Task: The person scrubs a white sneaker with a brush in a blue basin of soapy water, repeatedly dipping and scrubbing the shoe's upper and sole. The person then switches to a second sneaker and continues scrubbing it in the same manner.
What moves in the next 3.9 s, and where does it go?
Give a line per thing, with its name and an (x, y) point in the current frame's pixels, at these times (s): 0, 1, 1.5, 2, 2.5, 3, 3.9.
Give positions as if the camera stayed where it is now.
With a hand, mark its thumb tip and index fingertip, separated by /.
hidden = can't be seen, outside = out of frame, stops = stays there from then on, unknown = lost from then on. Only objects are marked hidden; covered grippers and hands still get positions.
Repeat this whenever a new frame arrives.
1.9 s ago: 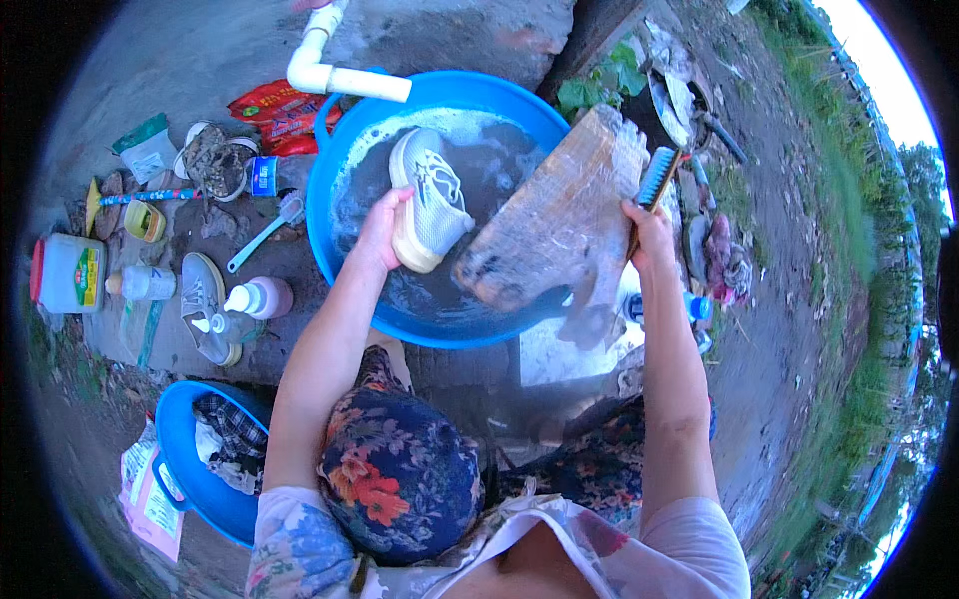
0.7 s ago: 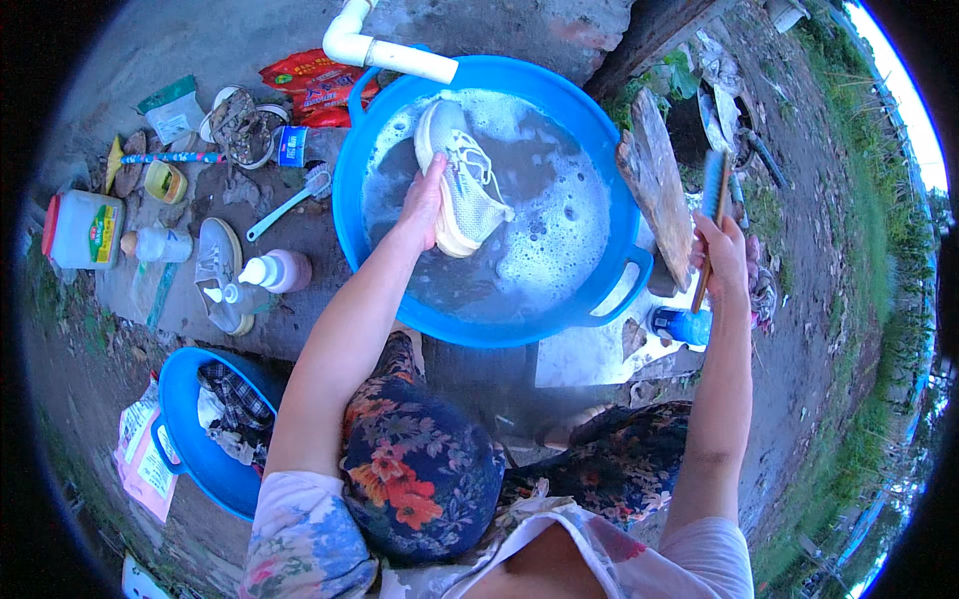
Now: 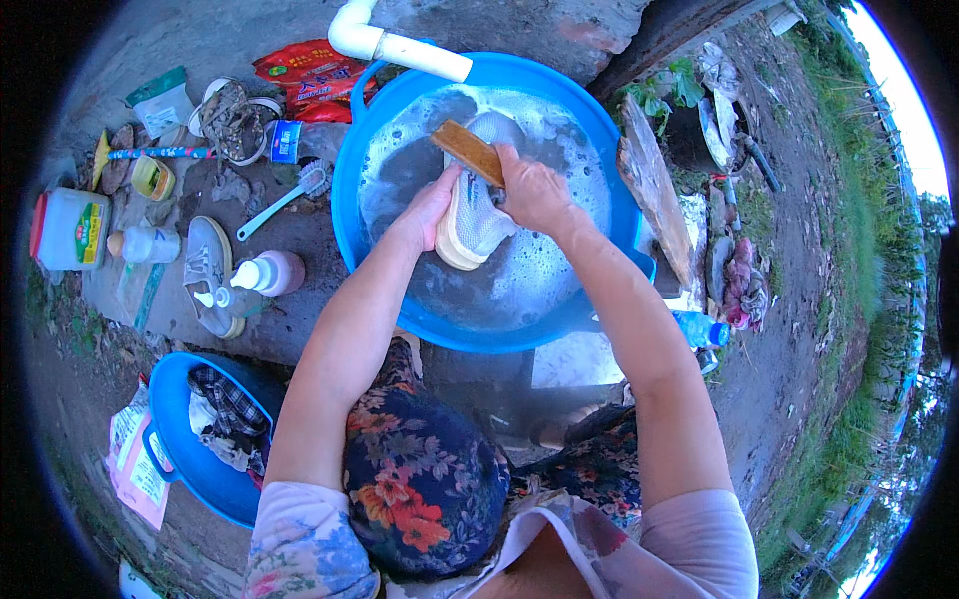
white knit sneaker: (474, 207) (470, 207) (477, 176) (481, 188) (481, 191) (500, 202) (478, 189)
wooden scrub brush with blue bristles: (479, 159) (551, 167) (553, 215) (525, 211) (511, 207) (534, 204) (514, 209)
left hand: (457, 158)/(482, 177) (456, 167)/(467, 186) (457, 148)/(474, 161) (466, 158)/(483, 168) (471, 159)/(491, 172) (486, 169)/(496, 175) (468, 155)/(476, 161)
right hand: (503, 202)/(502, 156) (536, 183)/(557, 155) (579, 240)/(566, 204) (524, 251)/(531, 215) (509, 230)/(509, 209) (525, 211)/(527, 191) (524, 244)/(523, 226)

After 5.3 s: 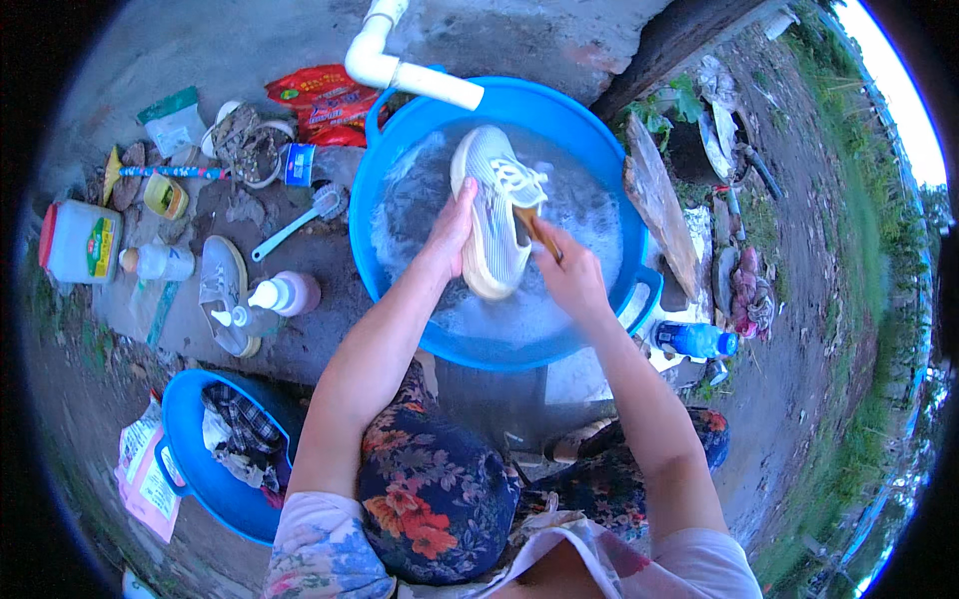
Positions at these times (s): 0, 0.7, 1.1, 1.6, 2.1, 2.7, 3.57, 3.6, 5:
white knit sneaker: (491, 211) (498, 214) (497, 218) (471, 199) (468, 187) (478, 195) (504, 209) (496, 207) (476, 186)
wooden scrub brush with blue bristles: (538, 231) (552, 228) (539, 220) (525, 195) (511, 189) (516, 232) (537, 217) stops
left hand: (469, 177)/(496, 190) (477, 180)/(499, 191) (476, 184)/(490, 189) (452, 170)/(474, 179) (453, 172)/(473, 176) (458, 180)/(481, 184) (475, 186)/(494, 194) (477, 186)/(494, 194) (460, 176)/(482, 181)
right hand: (538, 245)/(540, 221) (540, 240)/(543, 216) (530, 225)/(535, 204) (520, 222)/(516, 199) (507, 213)/(506, 198) (520, 257)/(518, 232) (533, 231)/(532, 221) (529, 235)/(528, 224) (538, 255)/(547, 222)

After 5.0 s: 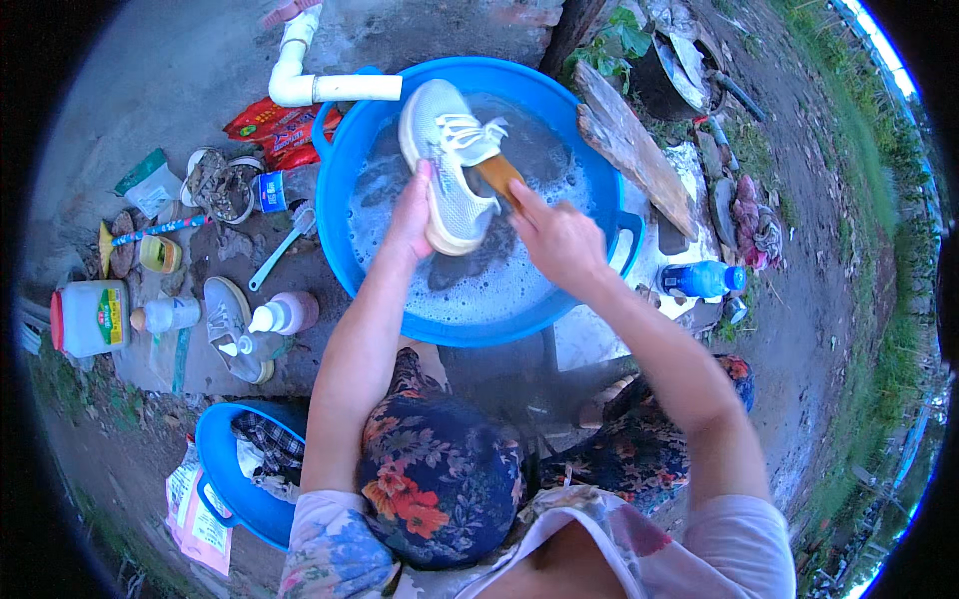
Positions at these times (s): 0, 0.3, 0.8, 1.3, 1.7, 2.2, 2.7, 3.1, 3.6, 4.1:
white knit sneaker: (448, 166) (459, 167) (473, 173) (458, 162) (439, 141) (463, 175) (474, 190) (457, 182) (490, 194) (480, 157)
wooden scrub brush with blue bristles: (505, 181) (494, 187) (503, 181) (502, 217) (537, 196) (499, 213) (498, 189) (483, 204) (534, 187) (555, 184)
left hand: (428, 160)/(454, 160) (433, 162)/(460, 165) (450, 161)/(478, 167) (424, 160)/(451, 160) (392, 149)/(436, 145) (464, 183)/(440, 158) (460, 167)/(477, 171) (439, 164)/(458, 165) (474, 176)/(483, 172) (410, 149)/(459, 140)
right hand: (519, 222)/(522, 187) (506, 220)/(504, 197) (505, 195)/(507, 177) (521, 264)/(518, 228) (566, 254)/(563, 210) (507, 239)/(510, 218) (498, 203)/(500, 184) (488, 237)/(492, 213) (518, 195)/(520, 181) (564, 218)/(555, 164)

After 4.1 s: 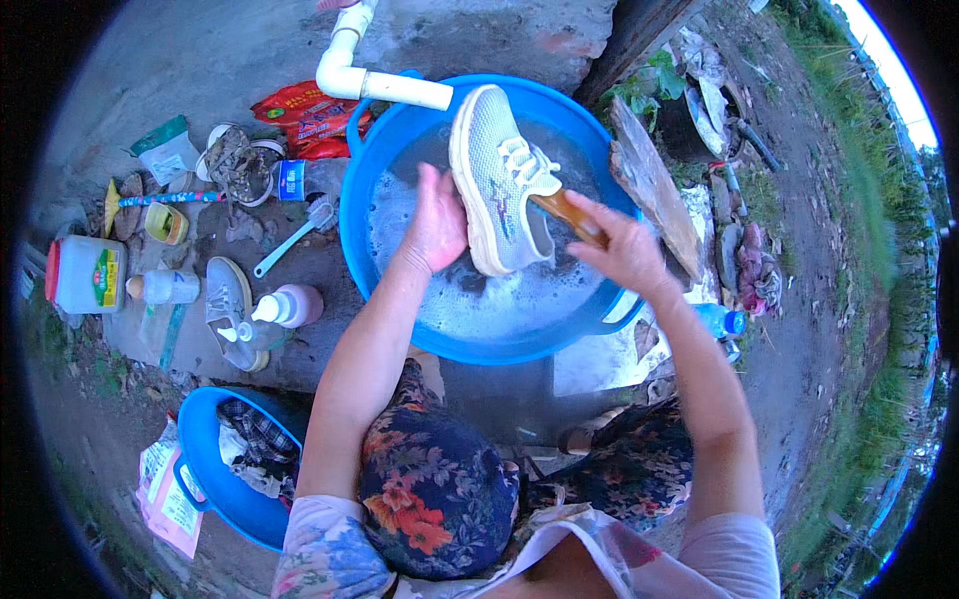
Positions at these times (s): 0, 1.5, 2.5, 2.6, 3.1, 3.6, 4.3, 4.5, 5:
white knit sneaker: (499, 180) (490, 223) (486, 220) (489, 213) (455, 200) (462, 207) (465, 203) (462, 205) (483, 204)
wooden scrub brush with blue bristles: (569, 214) (531, 190) (529, 178) (516, 184) (511, 213) (512, 223) (650, 219) (618, 226) (619, 235)
left hand: (432, 163)/(479, 160) (468, 193)/(497, 206) (451, 188)/(490, 196) (461, 180)/(501, 188) (433, 174)/(458, 172) (428, 177)/(467, 176) (431, 167)/(492, 173) (458, 178)/(458, 163) (478, 230)/(463, 175)
right hand: (575, 248)/(571, 195) (538, 230)/(545, 209) (541, 221)/(544, 196) (525, 223)/(532, 199) (530, 248)/(527, 210) (533, 270)/(533, 228) (668, 273)/(661, 240) (631, 289)/(635, 253) (634, 292)/(636, 256)

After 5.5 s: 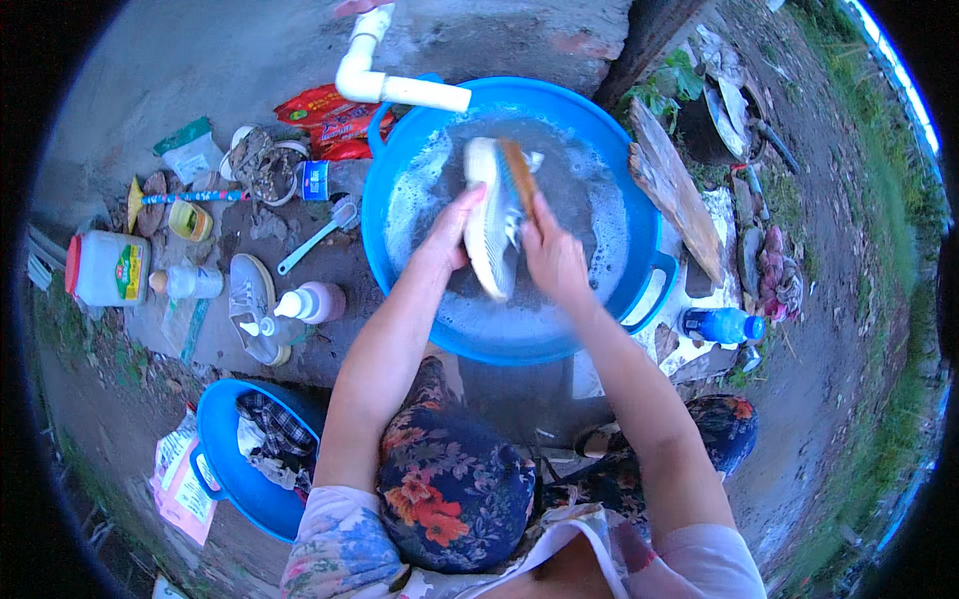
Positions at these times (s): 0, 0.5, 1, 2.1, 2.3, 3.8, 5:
white knit sneaker: (490, 219) (487, 217) (483, 222) (499, 187) (486, 205) (517, 220) (534, 155)
wooden scrub brush with blue bristles: (521, 183) (503, 192) (500, 234) (539, 172) (513, 205) (569, 177) (711, 237)
left hand: (482, 184)/(501, 193) (472, 180)/(492, 183) (454, 183)/(475, 189) (486, 189)/(480, 164) (452, 173)/(457, 168) (500, 218)/(507, 190) (509, 221)/(525, 150)
right hand: (526, 234)/(538, 204) (511, 230)/(519, 202) (510, 282)/(515, 246) (540, 217)/(549, 197) (520, 254)/(530, 220) (557, 206)/(577, 191) (712, 298)/(712, 262)

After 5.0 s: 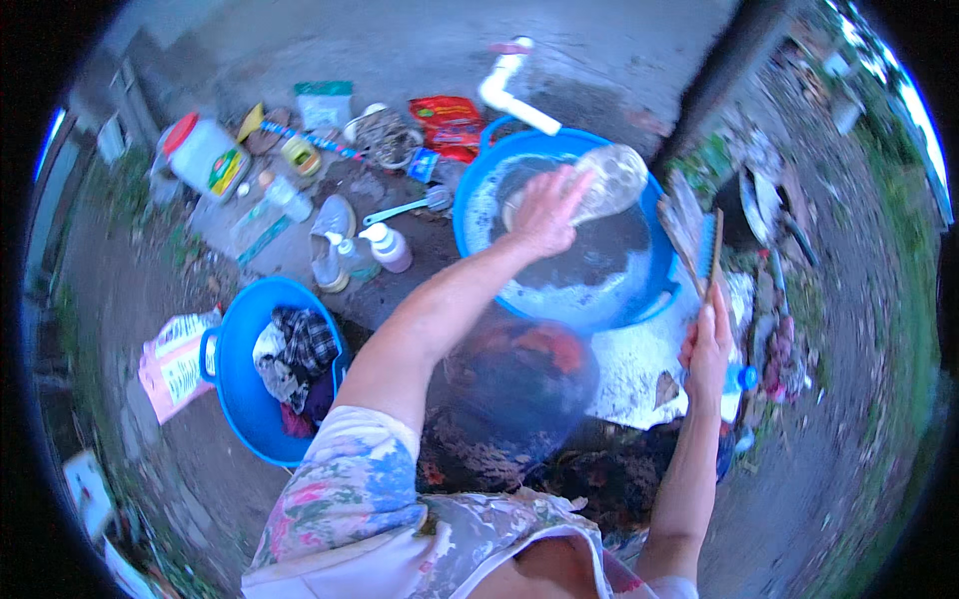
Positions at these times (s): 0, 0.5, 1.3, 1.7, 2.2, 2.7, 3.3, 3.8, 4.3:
white knit sneaker: (596, 184) (627, 161) (636, 153) (633, 184) (494, 123) (255, 247) (270, 254) (270, 254) hidden
grayish-white knit sneaker: (331, 240) (331, 240) (331, 240) (331, 240) (331, 240) (331, 240) (331, 240) (350, 228) (298, 215)
wooden scrub brush with blue bristles: (712, 262) (703, 258) (704, 260) (725, 260) (680, 228) (678, 245) (694, 245) (711, 287) (722, 318)
left hand: (567, 225)/(591, 173) (592, 202)/(612, 140) (602, 198)/(619, 129) (626, 191)/(629, 168) (466, 132)/(495, 114) (246, 246)/(249, 245) (282, 243)/(272, 234) (331, 233)/(344, 238) (273, 215)/(278, 216)
right hand: (706, 308)/(712, 287) (695, 302)/(705, 283) (697, 295)/(709, 276) (701, 301)/(701, 293) (666, 274)/(670, 261) (672, 279)/(678, 275) (684, 279)/(689, 275) (754, 320)/(746, 320) (708, 289)/(700, 294)

